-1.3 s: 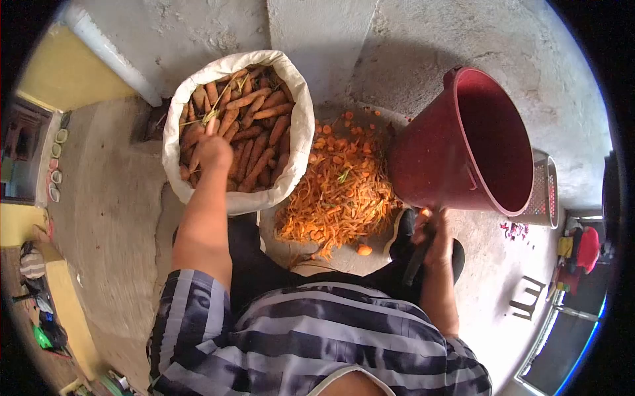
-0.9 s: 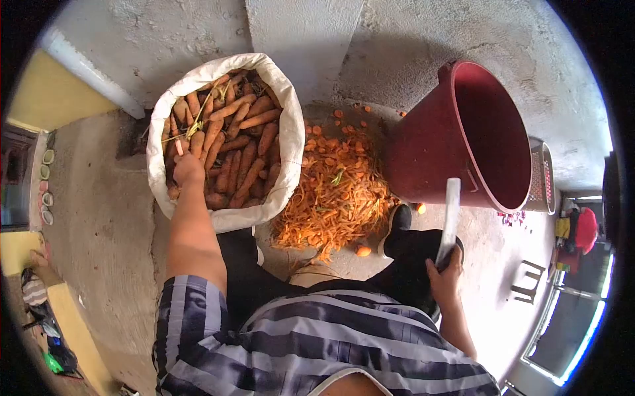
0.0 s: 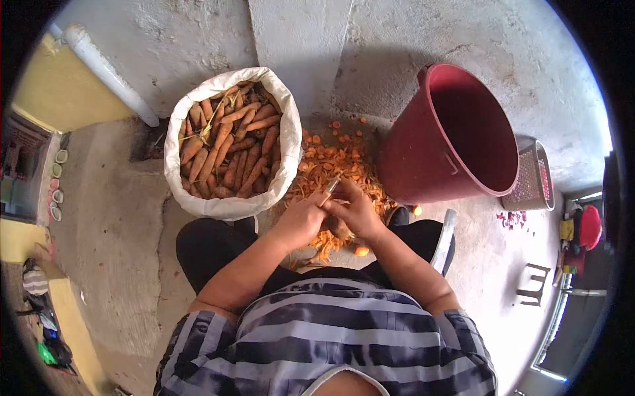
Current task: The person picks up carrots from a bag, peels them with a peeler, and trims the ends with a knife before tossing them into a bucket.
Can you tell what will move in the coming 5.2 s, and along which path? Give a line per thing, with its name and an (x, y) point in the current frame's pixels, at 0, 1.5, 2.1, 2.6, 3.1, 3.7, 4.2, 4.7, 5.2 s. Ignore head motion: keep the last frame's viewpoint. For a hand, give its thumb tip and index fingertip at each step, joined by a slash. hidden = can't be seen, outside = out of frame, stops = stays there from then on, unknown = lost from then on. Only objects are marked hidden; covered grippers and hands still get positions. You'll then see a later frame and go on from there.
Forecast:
pink Y-shaped peeler: (328, 192) (368, 187) (374, 183) (340, 188) (341, 188) (348, 190) (355, 185) (368, 176) (389, 180)
thick carrot with green stem: (337, 226) (311, 180) (319, 193) (323, 208) stops
left hand: (321, 217)/(328, 209) (312, 178)/(318, 174) (315, 180)/(329, 186) (321, 187)/(335, 197) (320, 188)/(333, 198) (323, 186)/(336, 190) (323, 189)/(333, 196) (323, 192)/(333, 200) (320, 194)/(328, 201)
right hand: (330, 201)/(334, 189) (373, 200)/(375, 173) (392, 167)/(393, 159) (351, 166)/(353, 161) (352, 166)/(357, 158) (363, 171)/(368, 166) (370, 166)/(373, 163) (384, 161)/(388, 159) (398, 166)/(405, 165)

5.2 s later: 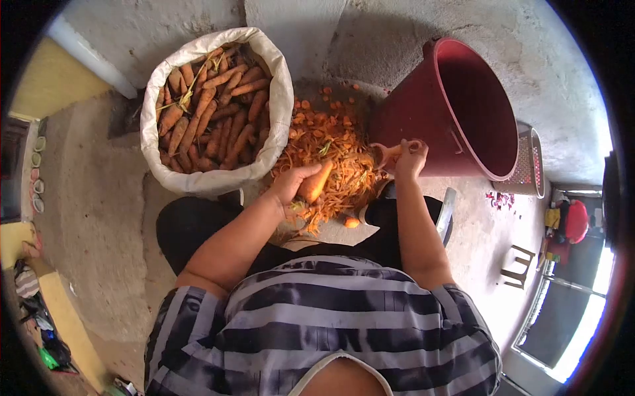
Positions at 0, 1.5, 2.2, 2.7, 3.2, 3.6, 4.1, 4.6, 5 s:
pink Y-shaped peeler: (389, 153) (345, 161) (379, 149) (379, 149) (377, 149) (340, 171) (334, 180) (343, 179) (371, 153)
right hand: (400, 140)/(407, 139) (357, 135)/(360, 139) (397, 127)/(402, 133) (395, 128)/(399, 135) (395, 130)/(398, 135) (350, 136)/(355, 141) (344, 144)/(349, 146) (360, 138)/(360, 142) (388, 128)/(391, 134)

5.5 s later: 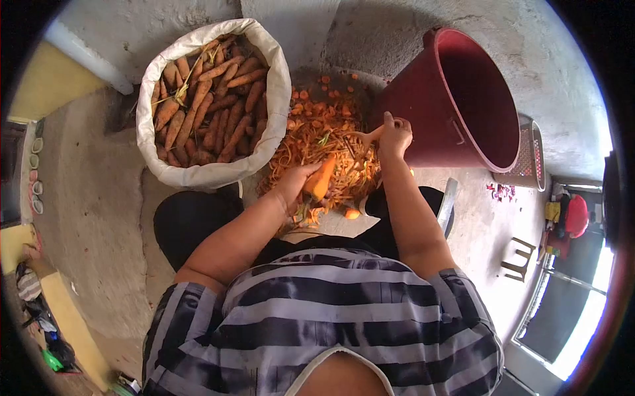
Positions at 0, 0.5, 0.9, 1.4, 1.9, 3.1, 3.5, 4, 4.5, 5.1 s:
large knife with black handle: (446, 210) (446, 210) (446, 210) (446, 210) (446, 210) (446, 210) (441, 228) (408, 228) (345, 158) (336, 159)
pink Y-shaped peeler: (370, 137) (330, 157) (337, 158) (341, 171) (348, 164) (351, 209) (316, 179) (316, 173) (312, 169) (312, 167)
thick carrot with green stem: (320, 178) (321, 174) (325, 171) (327, 173) (324, 175) (339, 204) (338, 196) (339, 195) (334, 193) (331, 188)
left hand: (318, 162)/(330, 170) (314, 155)/(329, 159) (318, 152)/(334, 160) (323, 157)/(336, 169) (320, 157)/(334, 167) (340, 196)/(349, 195) (347, 211)/(346, 195) (346, 211)/(344, 192) (342, 209)/(341, 187) (338, 197)/(337, 181)
right hand: (388, 113)/(391, 120) (334, 119)/(336, 124) (349, 119)/(350, 124) (354, 127)/(355, 134) (365, 126)/(365, 134) (360, 243)/(365, 228) (434, 242)/(452, 241) (417, 221)/(404, 204) (344, 201)/(363, 173) (341, 183)/(351, 176)

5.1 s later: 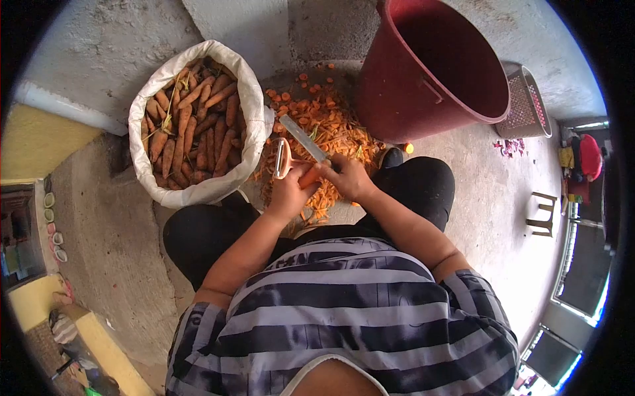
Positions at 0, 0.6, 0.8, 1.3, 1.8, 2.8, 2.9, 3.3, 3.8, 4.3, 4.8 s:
large knife with black handle: (314, 148) (313, 153) (304, 165) (296, 176) (299, 167) (301, 148) (320, 134) (306, 144) (305, 145) (318, 160) (365, 163)
pink Y-shaped peeler: (286, 161) (286, 163) hidden hidden hidden hidden (274, 165) (278, 163) (283, 160) (288, 157) (287, 148)
thick carrot with green stem: (310, 176) (293, 181) (292, 182) (289, 182) (289, 182) (296, 173) (303, 159) (305, 173) (301, 170) (301, 167) (322, 139)
left hand: (319, 184)/(314, 168) (290, 157)/(303, 161) (286, 158)/(299, 159) (283, 159)/(298, 168) (284, 160)/(302, 162) (284, 156)/(306, 168) (288, 154)/(300, 166) (315, 187)/(307, 174) (303, 178)/(297, 178) (302, 181)/(294, 181) (308, 177)/(298, 166)
right hand: (315, 169)/(330, 162) (317, 171)/(338, 158) (305, 190)/(324, 164) (297, 192)/(317, 177) (302, 187)/(324, 170) (298, 183)/(320, 164) (310, 157)/(327, 161) (308, 178)/(323, 163) (300, 172)/(323, 167) (331, 139)/(313, 172) (341, 127)/(337, 129)

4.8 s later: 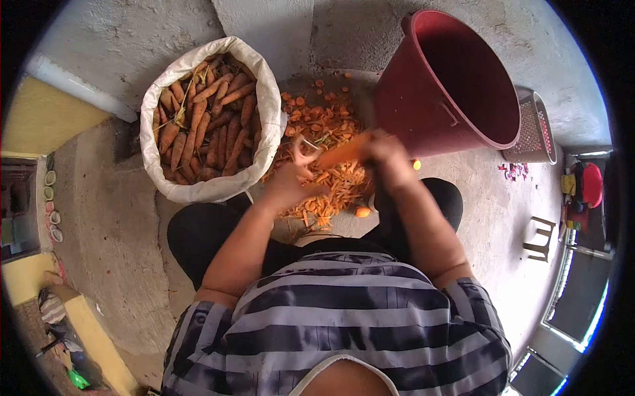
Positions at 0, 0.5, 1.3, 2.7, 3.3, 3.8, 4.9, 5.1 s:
large knife with black handle: (378, 178) (472, 158) (453, 208) stops
pink Y-shaped peeler: (304, 156) (224, 102) (286, 105) (346, 153) (371, 142) (349, 174) (356, 179) (395, 137)
slender carrot: hidden hidden (277, 106) (312, 182) (321, 192) (323, 208) (331, 218) (329, 209)
left hand: (323, 187)/(313, 175) (238, 114)/(231, 104) (275, 115)/(283, 120) (306, 167)/(320, 177) (314, 177)/(330, 186) (320, 184)/(337, 188) (334, 193)/(348, 200) (327, 192)/(344, 198)
right hand: (363, 143)/(358, 145) (454, 179)/(471, 167) (379, 157)/(375, 170) (376, 159)/(377, 151) (384, 123)/(392, 127) (361, 140)/(371, 144) (370, 137)/(377, 146) (419, 111)/(422, 122)

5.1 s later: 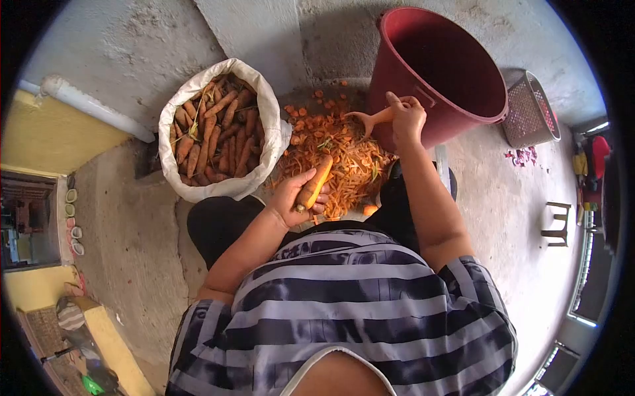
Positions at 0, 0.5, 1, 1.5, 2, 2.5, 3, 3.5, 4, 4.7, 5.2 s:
pink Y-shaped peeler: (371, 121) (371, 125) (370, 127) (370, 127) (365, 130) (336, 156) (330, 169) (325, 176) (324, 179) (352, 137) (343, 145)
right hand: (388, 95)/(394, 104) (387, 101)/(393, 110) (382, 104)/(387, 112) (385, 104)/(390, 112) (378, 106)/(383, 113) (339, 121)/(347, 127) (335, 131)/(343, 134) (330, 137)/(338, 143) (331, 135)/(341, 142) (362, 110)/(368, 116) (349, 116)/(359, 121)

